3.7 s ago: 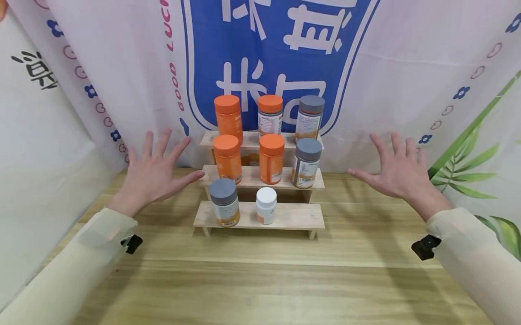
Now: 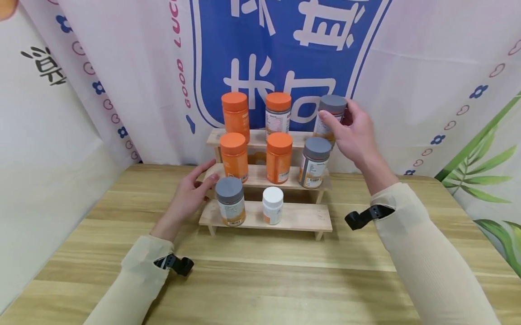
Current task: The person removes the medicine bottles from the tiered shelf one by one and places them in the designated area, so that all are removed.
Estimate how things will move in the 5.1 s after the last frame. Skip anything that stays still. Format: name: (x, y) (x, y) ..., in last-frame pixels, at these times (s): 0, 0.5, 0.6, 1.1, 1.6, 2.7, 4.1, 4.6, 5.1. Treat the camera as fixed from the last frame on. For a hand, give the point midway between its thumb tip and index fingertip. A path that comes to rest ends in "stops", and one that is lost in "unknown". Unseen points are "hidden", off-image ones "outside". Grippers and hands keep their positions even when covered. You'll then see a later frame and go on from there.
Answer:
gray-capped medicine bottle: (329, 119) (345, 126) (348, 128) (355, 133) (358, 148) (353, 165) (356, 178) (355, 183) (355, 185)
right hand: (317, 106) (335, 110) (338, 111) (350, 115) (352, 132) (347, 150) (352, 165) stops

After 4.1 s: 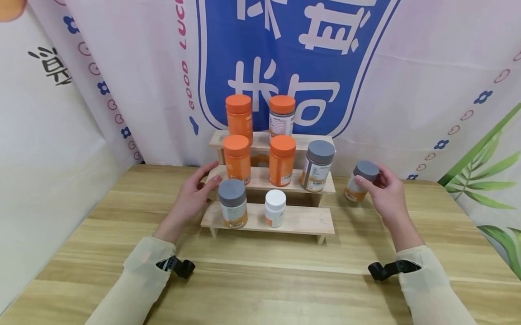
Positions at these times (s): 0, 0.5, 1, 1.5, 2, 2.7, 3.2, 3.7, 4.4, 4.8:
right hand: (355, 168) (354, 173) (357, 170) (366, 155) (364, 148) (348, 142) (337, 130) (322, 119) (299, 125) (296, 125)

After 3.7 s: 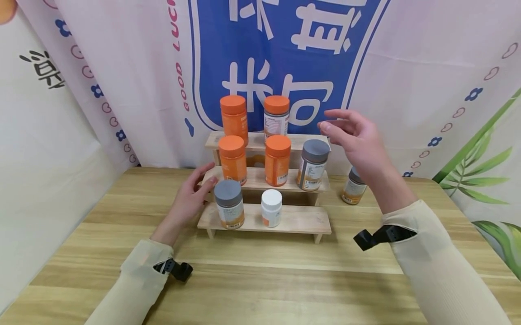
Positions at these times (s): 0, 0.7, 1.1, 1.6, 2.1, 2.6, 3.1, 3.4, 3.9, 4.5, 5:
orange-capped bottle with white label: (276, 117) (276, 117) (276, 117) (276, 117) (276, 117) (276, 118) (279, 116) (285, 114) (298, 119) (314, 121) (322, 124)
right hand: (316, 119) (294, 125) (291, 125) (285, 117) (276, 111) (268, 113) (270, 109) (276, 104) (289, 106) (304, 109) (312, 112)

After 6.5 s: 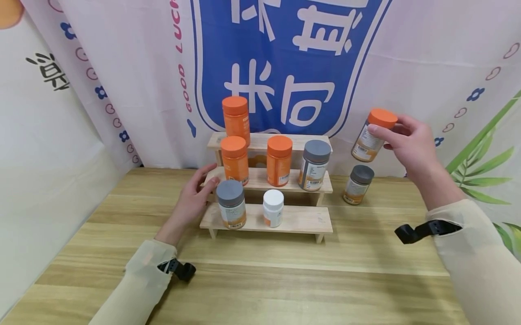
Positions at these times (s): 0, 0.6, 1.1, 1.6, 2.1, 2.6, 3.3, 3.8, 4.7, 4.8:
orange-capped bottle with white label: (374, 135) (387, 146) (391, 155) (397, 160) (390, 177) (380, 186) stops
right hand: (365, 120) (380, 131) (384, 142) (393, 147) (382, 166) (373, 174) (369, 175) (369, 176) (376, 170) (377, 167)

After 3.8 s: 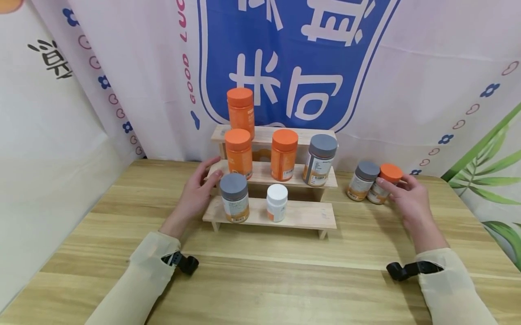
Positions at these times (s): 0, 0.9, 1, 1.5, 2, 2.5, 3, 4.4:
right hand: (376, 173) (383, 167) (384, 164) (390, 155) (384, 155) (378, 157) (371, 158) (299, 120)

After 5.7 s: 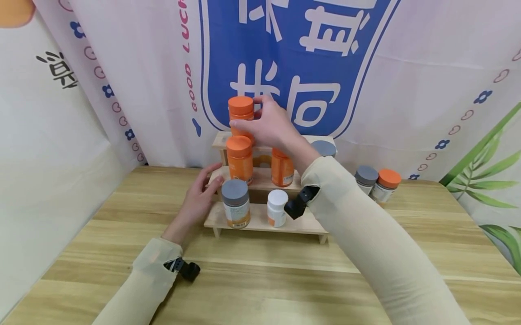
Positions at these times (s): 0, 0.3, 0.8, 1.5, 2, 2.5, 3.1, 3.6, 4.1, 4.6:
all-orange medicine bottle: (242, 120) (240, 120) (244, 116) (276, 105) (317, 101) (360, 108) (403, 130) (420, 148) (428, 162) (413, 185)
right hand: (238, 111) (232, 111) (234, 104) (267, 91) (309, 86) (352, 91) (394, 117) (411, 135) (418, 151) (407, 173)

